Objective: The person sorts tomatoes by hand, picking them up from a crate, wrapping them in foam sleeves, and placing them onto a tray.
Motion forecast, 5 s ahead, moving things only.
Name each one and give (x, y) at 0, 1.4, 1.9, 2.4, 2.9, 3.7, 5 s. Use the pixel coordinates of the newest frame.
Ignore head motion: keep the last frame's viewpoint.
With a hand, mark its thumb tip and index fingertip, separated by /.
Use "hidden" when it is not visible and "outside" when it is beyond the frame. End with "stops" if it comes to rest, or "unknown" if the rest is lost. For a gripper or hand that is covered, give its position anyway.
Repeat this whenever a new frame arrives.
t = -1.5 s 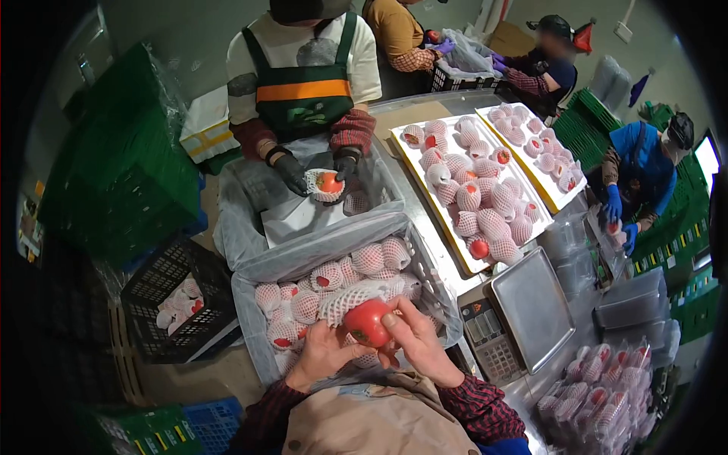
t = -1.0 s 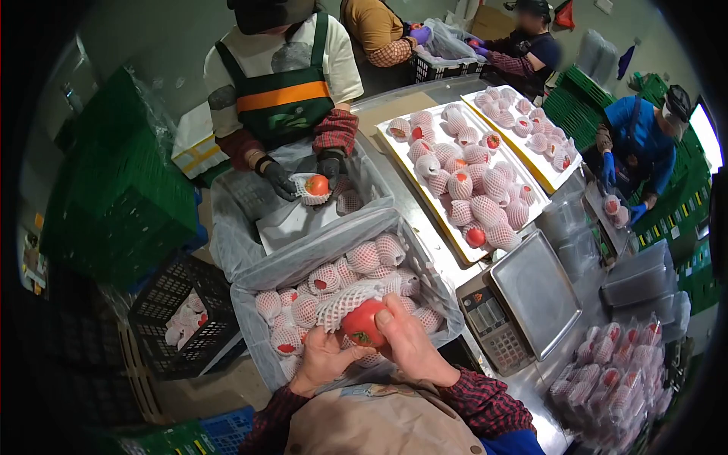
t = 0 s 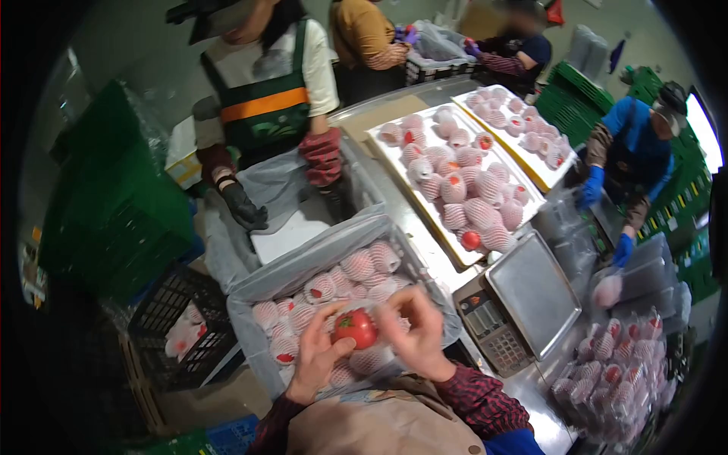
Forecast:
red tomato: hidden (320, 287) (324, 310) (336, 328) (341, 327) (324, 320) (363, 319)
white foam net sleeve: hidden (320, 287) (324, 309) (359, 305) (346, 306) (321, 300) (343, 307)
left hand: (345, 337)/(341, 304) (334, 289)/(305, 282) (308, 315)/(320, 297) (327, 342)/(331, 309) (344, 351)/(333, 318) (322, 320)/(314, 309) (355, 340)/(342, 305)
right hand: (379, 314)/(383, 310) (459, 250)/(459, 237) (326, 328)/(324, 302) (371, 287)/(362, 290) (366, 299)/(360, 297) (337, 334)/(344, 302) (383, 299)/(346, 323)

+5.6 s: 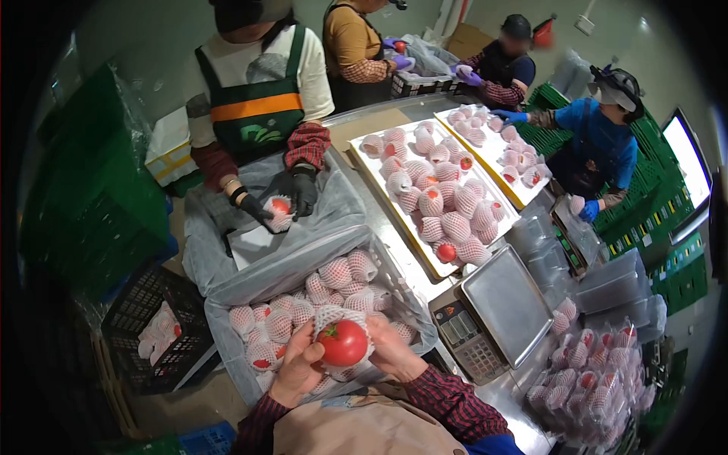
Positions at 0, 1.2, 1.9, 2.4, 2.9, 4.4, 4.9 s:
red tomato: (342, 342) (475, 187) (469, 175) hidden hidden hidden hidden
white foam net sleeve: (341, 320) (475, 187) (469, 175) hidden hidden hidden hidden
large red tomato: hidden hidden hidden hidden (301, 325) (357, 312) (353, 324)
left hand: (319, 345)/(333, 315) (296, 333)/(289, 313) (293, 327)/(281, 310) unknown
right hand: (357, 316)/(342, 318) (471, 191)/(489, 179) (462, 179)/(474, 165) unknown

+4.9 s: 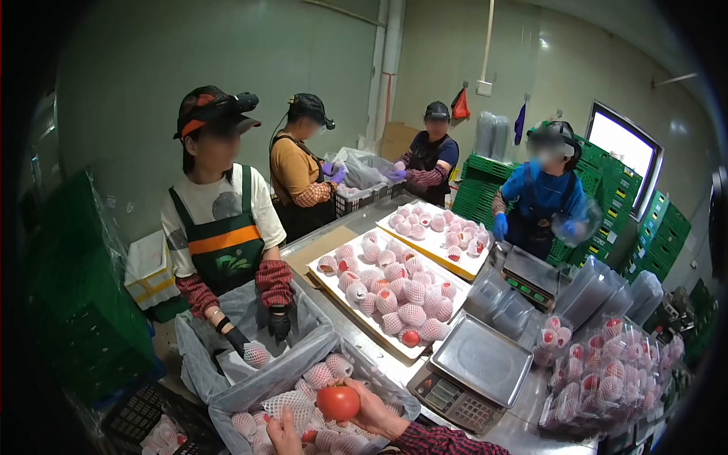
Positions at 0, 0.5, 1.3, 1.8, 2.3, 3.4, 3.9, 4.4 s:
large red tomato: (338, 402) (335, 400) (323, 419) (320, 425) (300, 414) (340, 398) (328, 407) (348, 395)
white foam net sleeve: (289, 409) (289, 407) (294, 404) (294, 400) (276, 395) (289, 399) (301, 404) (297, 397)
left hand: (288, 412)/(295, 419) (292, 413)/(299, 420) (309, 415)/(298, 406) (302, 417)/(300, 402) (300, 414)/(279, 405) (289, 405)/(297, 426) (340, 426)/(322, 404) (302, 412)/(306, 415)
right hand: (347, 379)/(328, 386) (334, 390)/(324, 387) (327, 397)/(310, 401) (326, 397)/(313, 406) (307, 420)/(303, 400) (351, 376)/(315, 398) (345, 390)/(334, 394) (362, 382)/(337, 391)

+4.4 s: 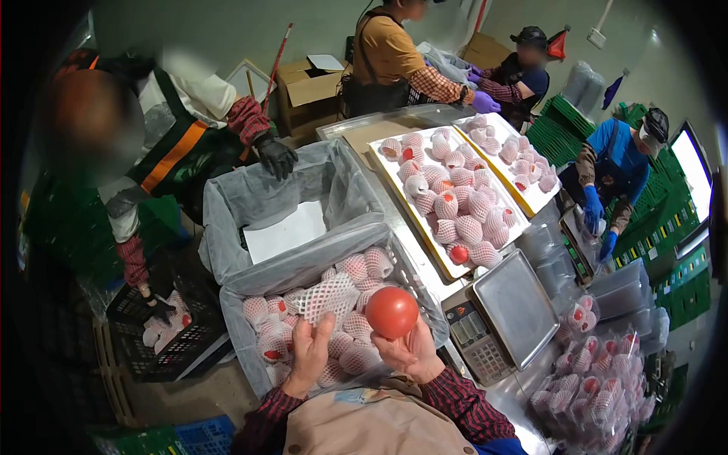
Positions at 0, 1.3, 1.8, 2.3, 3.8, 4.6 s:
large red tomato: (391, 312) (368, 323) (366, 336) (320, 363) (502, 203) hidden
white foam net sleeve: (328, 299) (339, 310) (343, 318) (344, 343) (502, 203) hidden
left hand: (329, 320)/(332, 323) (365, 353)/(343, 319) (354, 357)/(346, 314) (296, 339)/(336, 324) (324, 346)/(315, 324) (318, 350)/(295, 338)
right hand: (411, 299)/(382, 305) (384, 323)/(378, 298) (389, 302)/(377, 293) (359, 333)/(352, 326) (494, 204)/(512, 192) (366, 296)/(361, 282)

